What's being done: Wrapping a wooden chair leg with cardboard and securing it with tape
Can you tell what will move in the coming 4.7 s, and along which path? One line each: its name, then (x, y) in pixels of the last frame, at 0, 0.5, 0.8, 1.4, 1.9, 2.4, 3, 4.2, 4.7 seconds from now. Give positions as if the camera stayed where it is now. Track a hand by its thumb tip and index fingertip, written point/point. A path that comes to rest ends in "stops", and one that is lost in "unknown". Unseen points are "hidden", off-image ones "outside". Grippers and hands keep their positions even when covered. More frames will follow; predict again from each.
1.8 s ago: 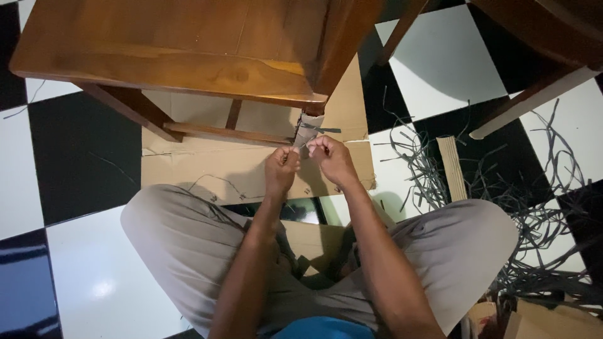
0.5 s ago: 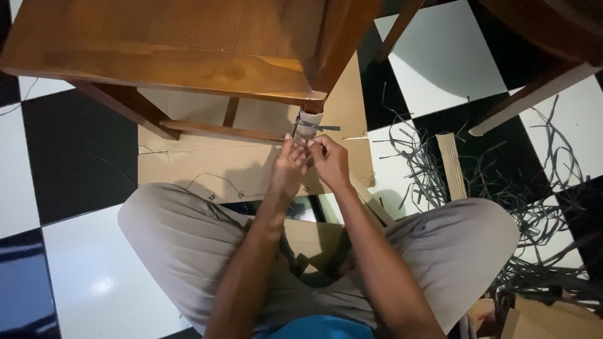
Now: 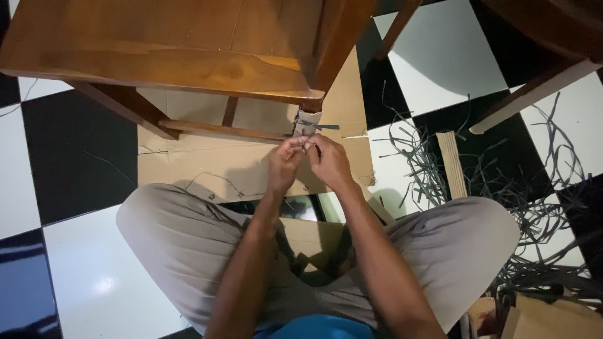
left hand: (306, 152)/(308, 138) (298, 144)/(296, 144) (293, 145)/(292, 145) (284, 138)/(285, 138) (299, 153)/(300, 152) (294, 156)/(297, 155) (303, 151)/(304, 151) (301, 138)/(305, 141) (302, 136)/(306, 140)
right hand: (311, 147)/(309, 149) (317, 143)/(319, 136) (319, 139)/(319, 135) (320, 138)/(315, 136) (325, 134)/(319, 133) (315, 140)/(314, 139) (313, 148)/(306, 140) (314, 143)/(312, 141) (312, 142)/(313, 141)

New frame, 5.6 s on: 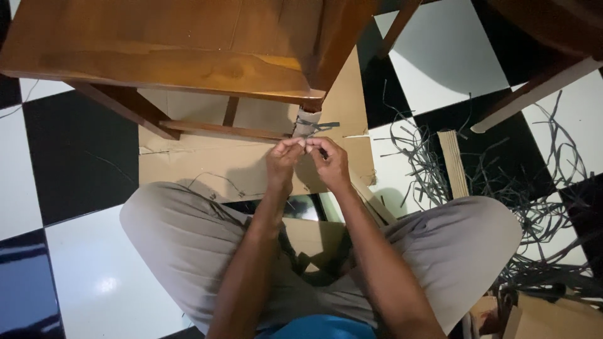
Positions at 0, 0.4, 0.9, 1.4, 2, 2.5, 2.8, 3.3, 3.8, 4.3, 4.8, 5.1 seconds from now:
black plastic tie strip: hidden hidden hidden hidden hidden hidden (401, 198) (401, 200) (361, 179) (355, 175) (337, 145) (315, 134)
left hand: (301, 144)/(300, 139) (293, 133)/(295, 132) (293, 133)/(295, 132) (302, 133)/(302, 132) (312, 155)/(313, 158) (349, 184)/(348, 183) (364, 195)/(362, 193) (358, 200)/(355, 199) (354, 180)/(351, 187) (340, 178)/(341, 170) (311, 170)/(310, 171) (286, 137)/(285, 130)
right hand: (309, 148)/(306, 143) (320, 141)/(318, 139) (323, 145)/(320, 145) (321, 148)/(317, 149) (322, 168)/(320, 166) (367, 188)/(367, 183) (383, 209)/(390, 204) (377, 212)/(392, 204) (347, 201)/(343, 200) (355, 172)/(348, 178) (344, 154)/(340, 151) (325, 136)/(322, 134)

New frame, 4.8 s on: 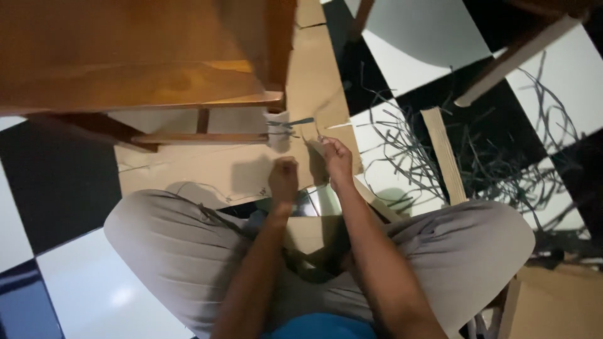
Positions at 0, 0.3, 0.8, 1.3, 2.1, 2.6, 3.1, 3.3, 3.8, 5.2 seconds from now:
black plastic tie strip: (317, 134) (293, 125) (285, 128) (285, 139) (295, 140) (291, 146) (290, 151) (288, 149) (286, 148) (285, 145)
left hand: (296, 162)/(295, 163) (263, 132)/(262, 125) (264, 127)/(260, 131) (270, 140)/(268, 146) (280, 149)/(280, 149) (289, 153)/(287, 151) (287, 156)/(285, 151) (290, 154)/(287, 149) (284, 157)/(283, 149) (276, 152)/(282, 144)
right hand: (326, 142)/(321, 140) (304, 127)/(300, 125) (308, 124)/(297, 116) (307, 133)/(304, 133) (308, 151)/(306, 151) (298, 151)/(296, 146) (297, 161)/(290, 157) (291, 150)/(290, 147) (292, 150)/(288, 148) (290, 152)/(285, 149)

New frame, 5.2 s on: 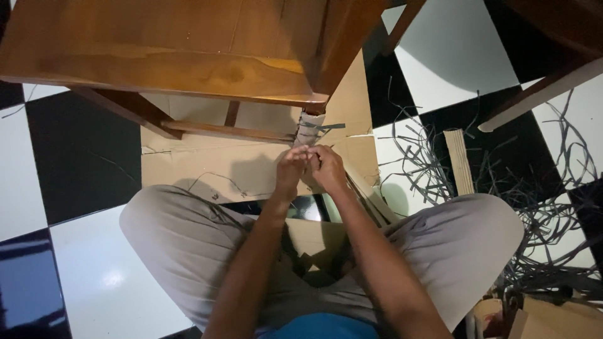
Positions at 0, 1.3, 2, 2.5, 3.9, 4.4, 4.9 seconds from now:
left hand: (298, 154)/(304, 146) (298, 150)/(300, 159) (288, 146)/(288, 152) (301, 155)/(300, 159) (301, 149)/(304, 149) stops
right hand: (313, 156)/(308, 152) (316, 147)/(315, 146) (325, 140)/(323, 139) (319, 148)/(316, 148) (311, 152)/(313, 149) (309, 156)/(305, 153) (310, 155)/(304, 152)

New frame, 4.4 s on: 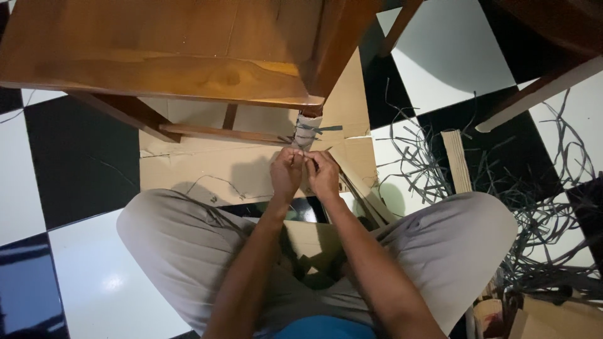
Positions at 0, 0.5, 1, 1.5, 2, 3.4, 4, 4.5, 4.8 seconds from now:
black plastic tie strip: (304, 152) (304, 154) (302, 152) (307, 152) (308, 148) (292, 142) stops
black plastic tie strip: hidden hidden hidden hidden hidden (371, 179) (335, 165) (334, 153) (310, 147)
left hand: (299, 151)/(301, 155) (299, 154)/(302, 151) (297, 155)/(299, 158) (296, 157)/(295, 153) (303, 155)/(296, 153) (342, 184)/(338, 185) (336, 167)/(335, 170) (297, 162)/(298, 161) (282, 157)/(276, 147)
right hand: (307, 159)/(303, 156) (308, 158)/(302, 155) (309, 159)/(304, 155) (319, 154)/(319, 146) (316, 144)/(322, 139) (364, 189)/(365, 186) (343, 178)/(339, 172) (334, 164)/(333, 163) (318, 145)/(315, 144)

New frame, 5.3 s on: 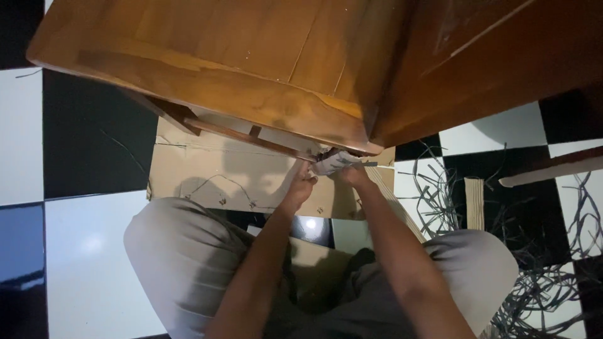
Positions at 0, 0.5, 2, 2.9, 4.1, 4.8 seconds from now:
left hand: (314, 171)/(308, 154) (312, 172)/(315, 167) (329, 182)/(325, 180) (324, 185)/(323, 186) (318, 167)/(325, 175) (327, 181)/(323, 183)
right hand: (344, 159)/(336, 158) (366, 154)/(364, 160) (335, 193)/(330, 190) (337, 181)/(335, 180) (333, 180)/(334, 184) (340, 183)/(337, 177)

